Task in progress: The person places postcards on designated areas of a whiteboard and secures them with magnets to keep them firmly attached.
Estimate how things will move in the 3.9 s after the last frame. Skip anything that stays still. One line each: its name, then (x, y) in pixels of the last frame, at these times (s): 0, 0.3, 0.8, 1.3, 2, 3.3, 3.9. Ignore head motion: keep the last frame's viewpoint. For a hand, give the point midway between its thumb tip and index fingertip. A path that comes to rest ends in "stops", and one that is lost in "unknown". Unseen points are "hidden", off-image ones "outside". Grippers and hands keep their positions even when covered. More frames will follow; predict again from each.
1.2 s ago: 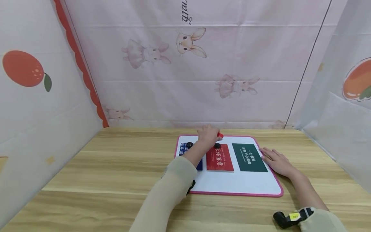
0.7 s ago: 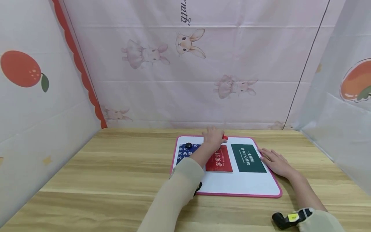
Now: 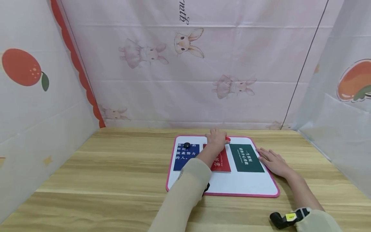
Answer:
red round magnet: (228, 139) (230, 141) (236, 142) (239, 142) (240, 142) (241, 146) hidden
left hand: (224, 140) (226, 142) (232, 142) (235, 143) (236, 144) (238, 146) unknown

